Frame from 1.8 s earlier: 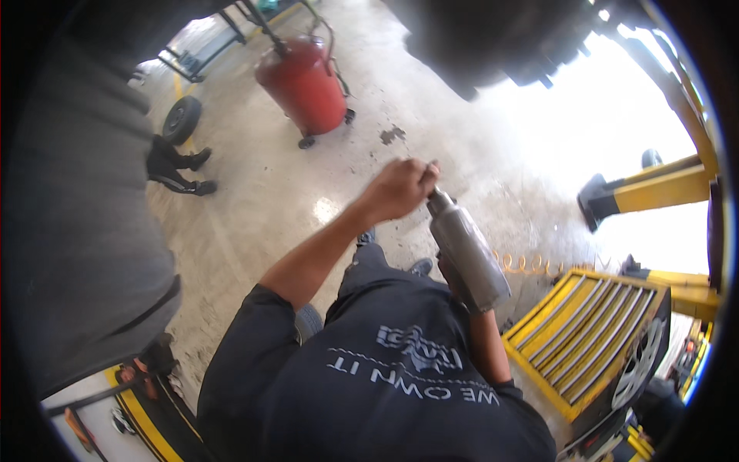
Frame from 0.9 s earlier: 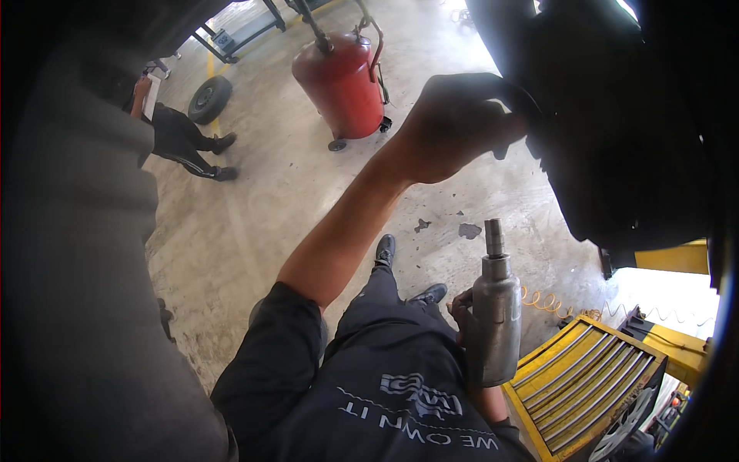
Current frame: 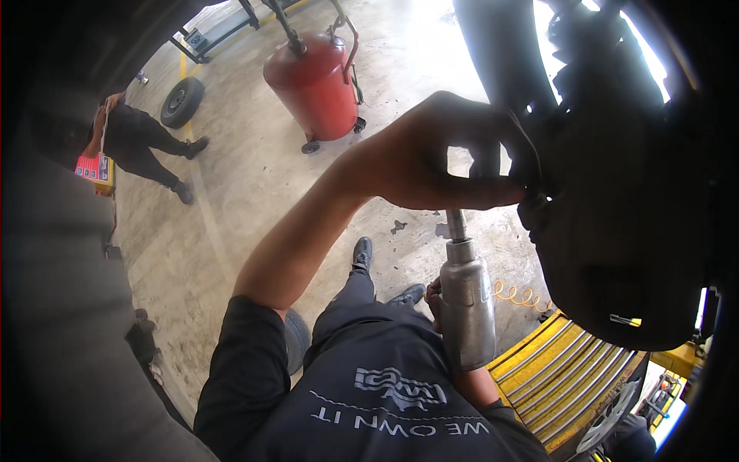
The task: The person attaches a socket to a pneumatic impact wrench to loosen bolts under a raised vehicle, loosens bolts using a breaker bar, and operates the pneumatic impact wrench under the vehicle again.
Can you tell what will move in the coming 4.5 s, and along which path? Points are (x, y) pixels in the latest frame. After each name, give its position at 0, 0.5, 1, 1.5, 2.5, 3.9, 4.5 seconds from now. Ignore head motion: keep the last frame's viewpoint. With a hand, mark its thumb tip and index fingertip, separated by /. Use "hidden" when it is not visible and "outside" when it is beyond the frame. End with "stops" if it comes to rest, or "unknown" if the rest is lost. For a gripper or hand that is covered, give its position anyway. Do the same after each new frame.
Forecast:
silver pneumatic impact wrench: (466, 306) (467, 309) (446, 286) (357, 241) (368, 90) (387, 39) (401, 48)
metal socket: (456, 222) (454, 208) (452, 195) (400, 153) (458, 142) (475, 116) (479, 130)
left hand: (508, 197)/(523, 174) (511, 211)/(528, 182) (415, 252)/(413, 201) (339, 284)/(315, 240) (301, 46)/(338, 35) outside outside
right hand: (428, 300)/(433, 287) (469, 284)/(447, 281) (441, 267)/(433, 261) (394, 255)/(404, 232) (353, 151)/(348, 147) (344, 94)/(337, 78) (410, 95)/(351, 78)

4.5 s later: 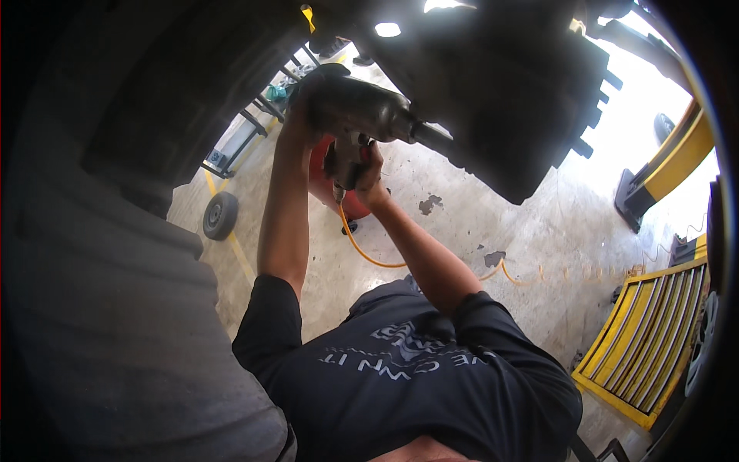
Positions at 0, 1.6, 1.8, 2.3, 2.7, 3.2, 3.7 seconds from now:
silver pneumatic impact wrench: (356, 110) (350, 110) (350, 109) (342, 113) (356, 130) (433, 282) (551, 327)
metal socket: (434, 139) (423, 139) (424, 138) (411, 133) (422, 158) (454, 237) (598, 298)
left hand: (308, 77)/(335, 70) (303, 78)/(330, 74) (308, 76)/(336, 73) (297, 81)/(330, 74) (348, 116)/(349, 102) (423, 234)/(453, 229) (605, 293)/(603, 295)
right hand: (372, 137)/(331, 142) (366, 135)/(324, 141) (373, 137)/(326, 144) (369, 140)/(330, 142) (375, 163)/(358, 163) (449, 328)/(454, 321) (544, 356)/(557, 334)

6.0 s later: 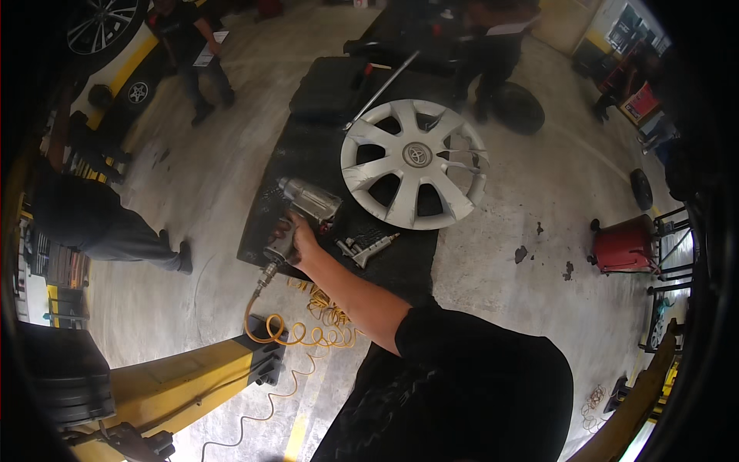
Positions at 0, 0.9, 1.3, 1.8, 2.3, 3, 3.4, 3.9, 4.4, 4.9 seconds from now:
metal socket: hidden hidden hidden hidden hidden (553, 95) (590, 98) (621, 114) (628, 130) (631, 139)
long steel breaker bar: (383, 89) (383, 89) (383, 89) (372, 95) (461, 49) (592, 124) (603, 115) (599, 124) (615, 136) (626, 144)
left hand: (110, 424)/(105, 426) (301, 273)/(277, 269) (303, 274)/(280, 266) (425, 193)/(410, 188) (455, 182)/(446, 175) (548, 83)/(554, 96) (592, 91)/(592, 99) (619, 108)/(621, 115) (630, 124)/(628, 132) (636, 139)/(634, 142)
right hand: (286, 210)/(281, 215) (293, 222)/(285, 230) (386, 86)/(378, 76) (373, 104)/(368, 97) (478, 56)/(478, 59) (611, 119)/(598, 126) (620, 116)/(603, 116) (619, 132)/(608, 131) (624, 139)/(623, 142) (633, 147)/(625, 144)

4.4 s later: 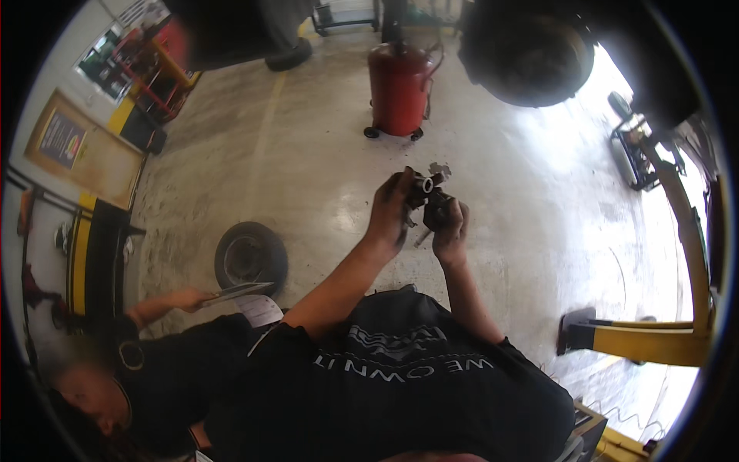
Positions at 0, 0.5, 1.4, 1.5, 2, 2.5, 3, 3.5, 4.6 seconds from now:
metal socket: (425, 185) (450, 183) (444, 176) (443, 175) (440, 172) (405, 196) (395, 236) (393, 265) (401, 273)
long steel breaker bar: (431, 219) (460, 199) (450, 189) (448, 187) (446, 186) (399, 209) (387, 248) (380, 281) (360, 283)
left hand: (408, 173)/(424, 181) (451, 167)/(449, 172) (450, 157)/(444, 159) (450, 155)/(445, 155) (460, 53)/(470, 59) (475, 32)/(489, 30) (470, 11)/(487, 12) (484, 6)/(495, 18) (314, 215)/(316, 214)
right hand: (450, 207)/(439, 198) (475, 188)/(454, 200) (464, 176)/(434, 176) (462, 175)/(435, 174) (455, 178)/(444, 182) (412, 207)/(399, 207) (399, 246)/(389, 246) (401, 278)/(387, 275) (400, 288)/(386, 280)

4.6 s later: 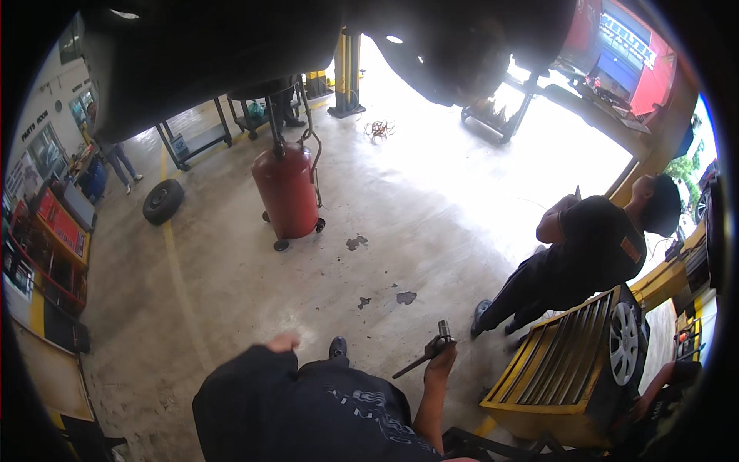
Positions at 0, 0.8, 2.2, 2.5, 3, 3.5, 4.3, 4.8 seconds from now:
metal socket: (443, 329) (396, 321) (366, 187) (401, 122) hidden hidden hidden hidden
long steel breaker bar: (420, 359) (384, 350) (345, 230) (382, 193) (435, 116) (434, 102) (433, 112) (434, 113)
left hand: (298, 344)/(298, 343) (311, 352)/(309, 349) (345, 195)/(365, 202) (373, 112)/(392, 112) (423, 48)/(430, 55) (427, 48)/(433, 50) (426, 51)/(431, 47) (422, 43)/(437, 45)
right hand: (453, 338)/(435, 343) (379, 334)/(385, 339) (354, 271)/(377, 258) (380, 238)/(380, 257) (453, 159)/(452, 168) (447, 131)/(447, 140) (442, 153)/(441, 159) (442, 153)/(442, 158)

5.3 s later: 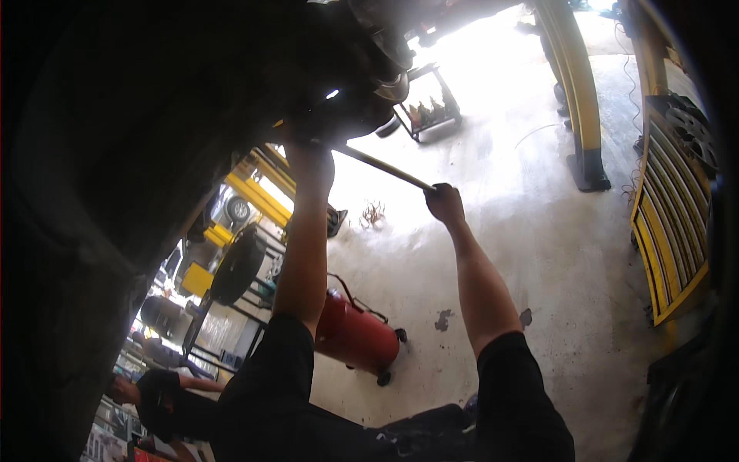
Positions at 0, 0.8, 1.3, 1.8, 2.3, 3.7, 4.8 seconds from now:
long steel breaker bar: (376, 163) (382, 153) (371, 159) (381, 129) (387, 127) (384, 137) (382, 154)
left hand: (321, 113)/(319, 101) (286, 104)/(320, 99) (279, 133)/(295, 119) (440, 168)/(434, 180) (432, 159)/(434, 170) (428, 178)/(433, 188) (302, 106)/(304, 88)
right hand: (426, 186)/(431, 189) (427, 185)/(433, 190) (418, 187)/(426, 193) (429, 185)/(435, 166) (432, 194)/(437, 182) (426, 208)/(435, 203) (434, 188)/(443, 195)

